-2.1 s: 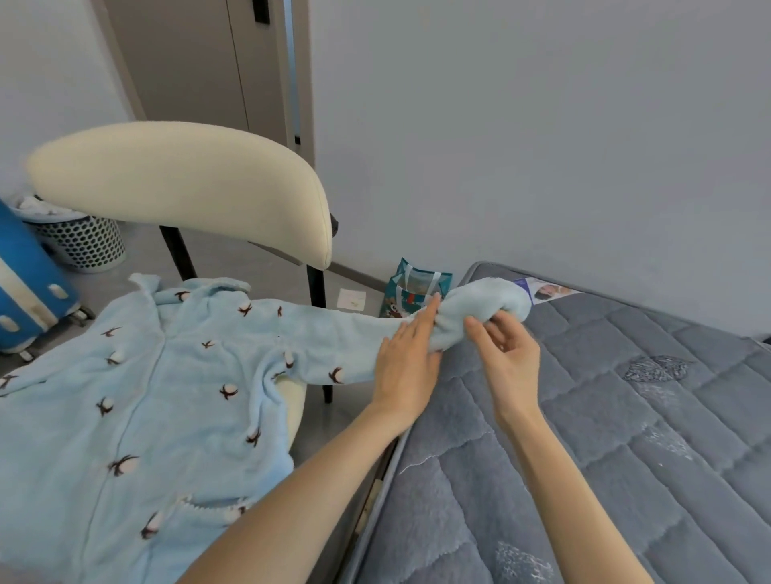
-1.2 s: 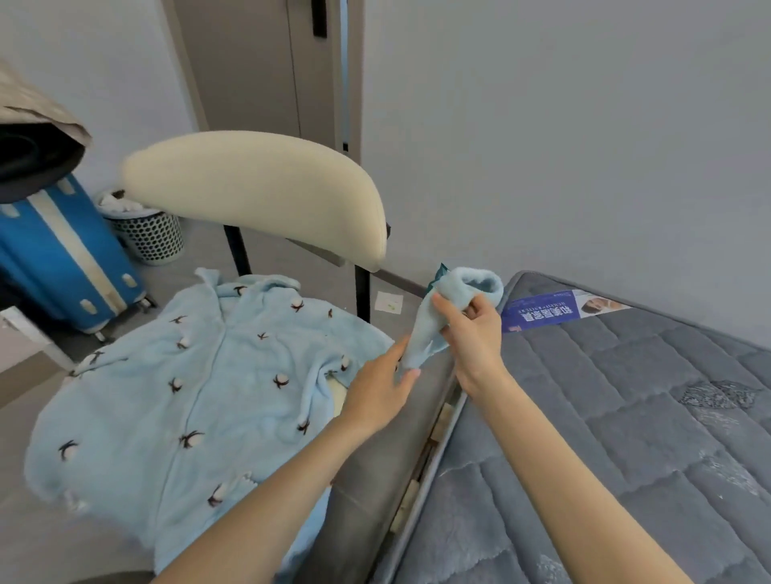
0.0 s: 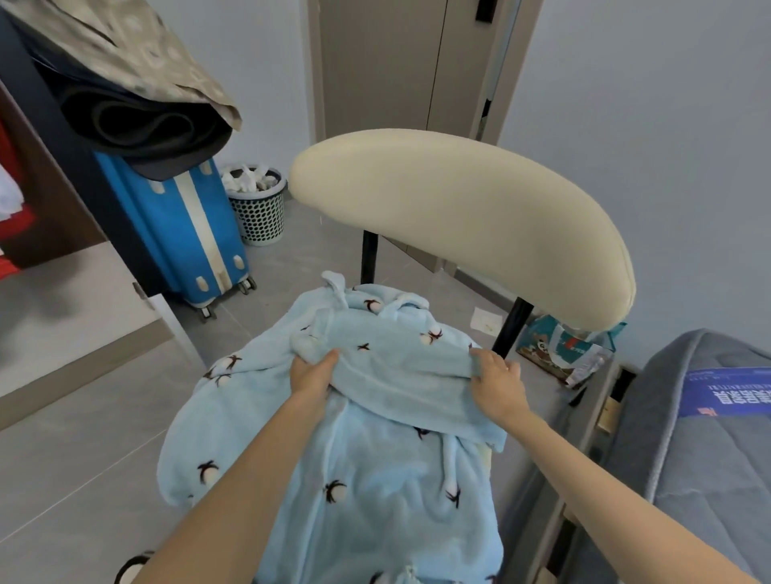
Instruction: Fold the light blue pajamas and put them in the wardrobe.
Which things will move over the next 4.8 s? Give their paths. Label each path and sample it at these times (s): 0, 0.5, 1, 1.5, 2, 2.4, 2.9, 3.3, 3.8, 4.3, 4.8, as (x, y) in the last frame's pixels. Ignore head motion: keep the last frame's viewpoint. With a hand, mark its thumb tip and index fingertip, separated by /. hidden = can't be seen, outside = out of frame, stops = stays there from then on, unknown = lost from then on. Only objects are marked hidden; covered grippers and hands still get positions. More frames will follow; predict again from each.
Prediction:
light blue fleece pajama top: (349, 440) (351, 425) (346, 441) (374, 447) (370, 450) (369, 422) (344, 407) (354, 420) (354, 457) (353, 479) (372, 484)
left hand: (337, 348)/(321, 347) (263, 315)/(266, 314) (300, 365)/(282, 357) (338, 402)/(311, 379) (280, 389)/(272, 372) (223, 404)/(224, 383) (205, 371)/(218, 384) (229, 350)/(229, 346) (286, 455)/(317, 449) (291, 444)/(288, 428) (307, 416)/(313, 430)
right hand: (478, 375)/(472, 351) (447, 321)/(439, 297) (455, 409)/(469, 378) (543, 440)/(530, 419) (415, 400)/(397, 374) (262, 365)/(262, 340) (289, 334)/(286, 341) (322, 395)/(323, 395) (365, 324)/(353, 323) (396, 402)/(386, 395) (423, 413)/(422, 391)

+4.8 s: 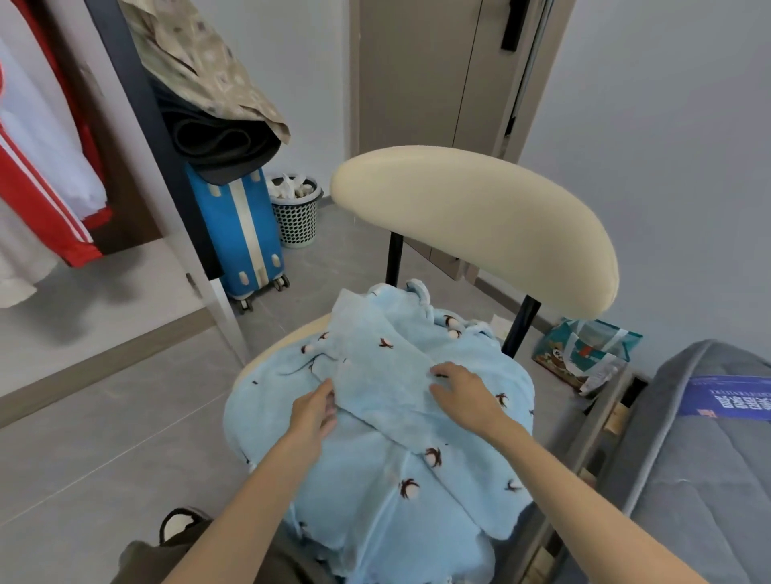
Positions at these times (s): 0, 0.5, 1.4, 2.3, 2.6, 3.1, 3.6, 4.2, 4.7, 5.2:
light blue fleece pajama top: (385, 440) (371, 405) (399, 410) (406, 392) (402, 393) (404, 400) (393, 409) (392, 422) stops
left hand: (334, 380)/(338, 392) (319, 328)/(327, 332) (352, 336)/(340, 324) (398, 338)/(400, 313) (373, 357)/(376, 343) (404, 301)/(393, 311) (346, 348)/(350, 332) (353, 346)/(377, 338) (360, 353)/(380, 341) (349, 378)/(368, 329)
right hand: (432, 383)/(432, 368) (375, 311)/(375, 319) (495, 348)/(499, 341) (461, 357)/(476, 342) (458, 377)/(445, 350) (446, 314)/(447, 300) (488, 387)/(473, 383) (460, 382)/(453, 376) (442, 366)/(436, 343) (452, 409)/(458, 377)

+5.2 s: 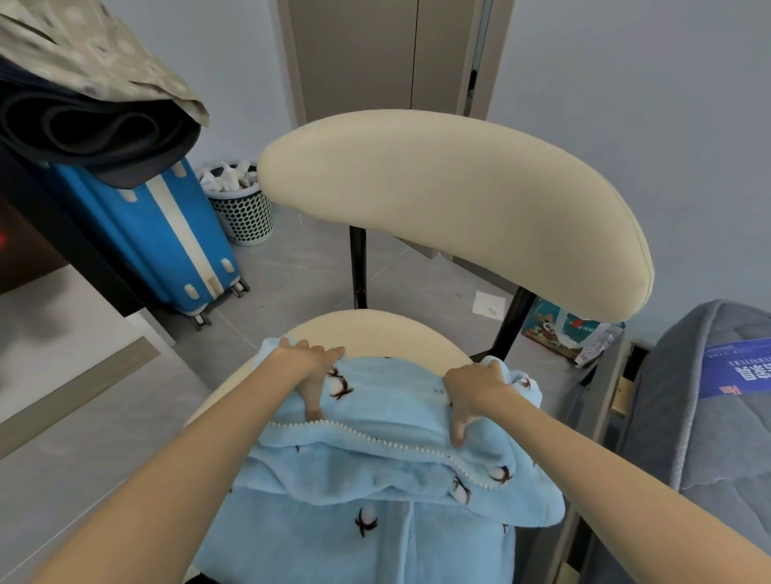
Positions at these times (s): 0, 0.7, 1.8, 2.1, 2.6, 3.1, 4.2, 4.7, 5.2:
light blue fleece pajama top: (379, 476) (365, 402) (371, 530) (374, 517) (380, 517) (375, 473) (366, 433) (374, 435) (374, 432)
left hand: (321, 422)/(338, 350) (270, 309)/(286, 290) (324, 439)/(320, 445) (336, 488)/(321, 431) (345, 442)/(341, 362) (306, 400)/(304, 350) (328, 401)/(322, 361) (274, 389)/(227, 355) (278, 389)/(232, 370)
right hand: (451, 440)/(453, 394) (472, 327)/(452, 306) (410, 435)/(396, 409) (421, 486)/(435, 428) (426, 460)/(443, 361) (434, 402)/(446, 361) (394, 423)/(405, 374) (429, 429)/(459, 377) (463, 423)/(532, 391)

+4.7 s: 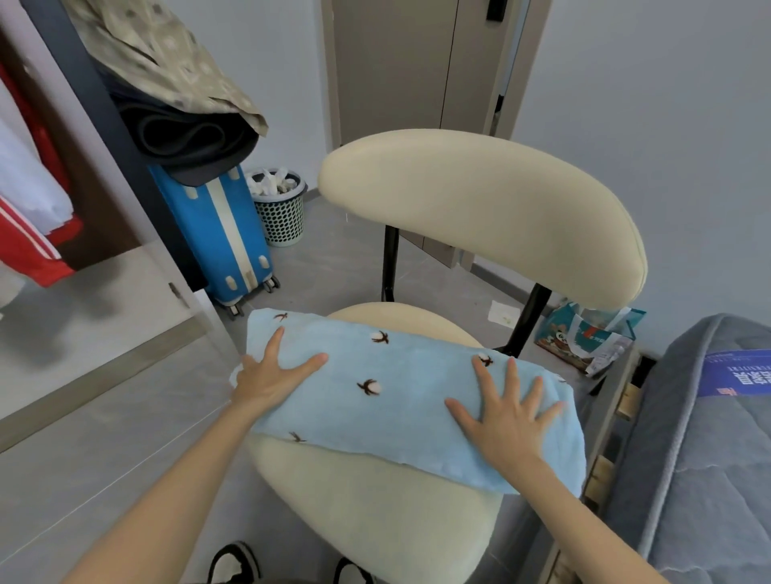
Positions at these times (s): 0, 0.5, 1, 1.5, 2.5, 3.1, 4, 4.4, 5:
light blue fleece pajama top: (404, 400) (404, 398) (411, 402) (400, 409) outside hidden hidden hidden hidden
left hand: (324, 353)/(280, 328) (326, 354)/(281, 342) (341, 367)/(299, 367) (308, 378)/(265, 349) outside unknown
right hand: (452, 397)/(479, 357) (482, 393)/(543, 374) (497, 412)/(527, 407) (498, 384)/(548, 360) outside/(52, 86) unknown

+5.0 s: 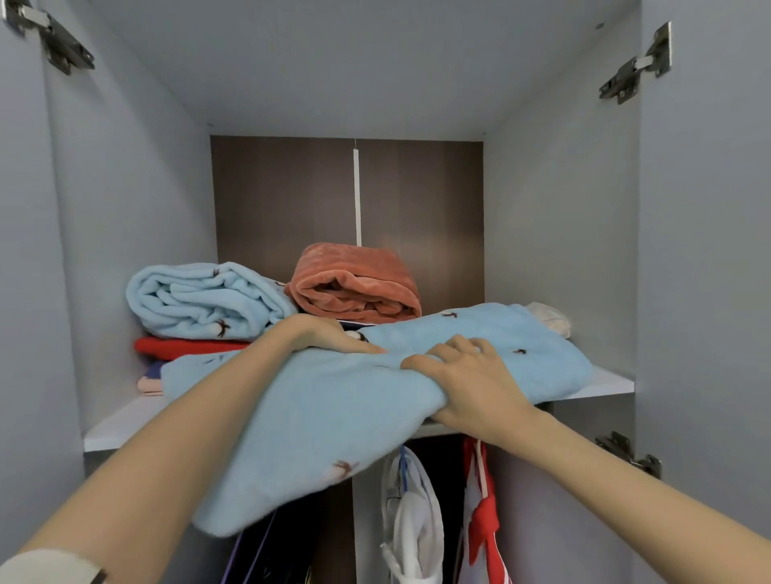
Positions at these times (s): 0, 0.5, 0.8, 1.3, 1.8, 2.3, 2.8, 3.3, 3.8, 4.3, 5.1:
light blue fleece pajama top: (373, 391) (495, 483) (603, 509) outside (691, 235) (570, 188) (512, 193) (494, 280) (497, 299) (497, 301) (492, 293)
left hand: (388, 348)/(362, 348) (454, 371)/(457, 359) (548, 283)/(510, 256) outside/(752, 261) (735, 454)/(680, 212) (568, 264)/(520, 161) (468, 208)/(473, 163) (462, 250)/(467, 239) (474, 270)/(482, 268) (462, 272)/(460, 297) (451, 266)/(432, 247)
right hand: (422, 403)/(400, 366) (574, 385)/(550, 336) outside/(745, 316) outside/(736, 362) (765, 203)/(755, 219) (612, 163)/(617, 160) (524, 209)/(505, 212) (498, 303)/(495, 311) (488, 246)/(472, 246) (493, 260)/(490, 263) (480, 257)/(474, 254)

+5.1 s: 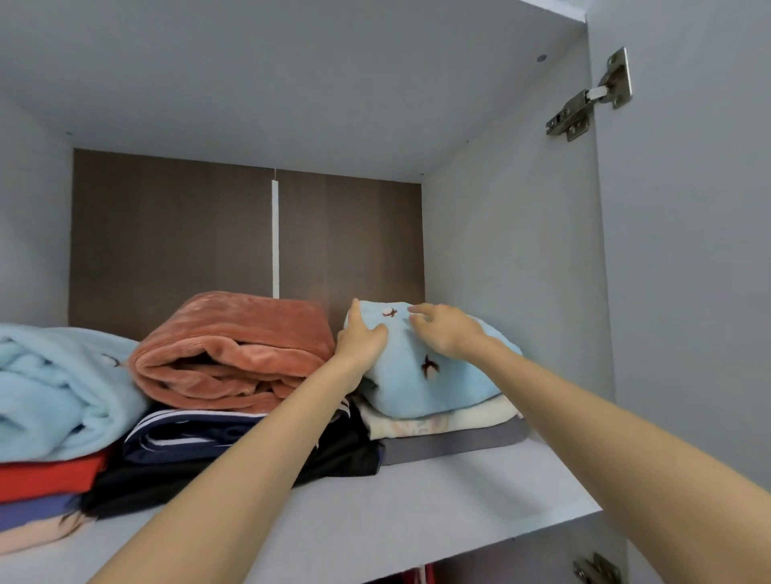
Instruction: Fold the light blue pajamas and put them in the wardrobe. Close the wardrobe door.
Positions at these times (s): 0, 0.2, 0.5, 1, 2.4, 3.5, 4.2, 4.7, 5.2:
left hand: (378, 326)/(355, 300) (365, 313)/(353, 278) (268, 390)/(273, 329) unknown
right hand: (415, 314)/(408, 309) (416, 314)/(406, 305) (412, 374)/(389, 361) unknown

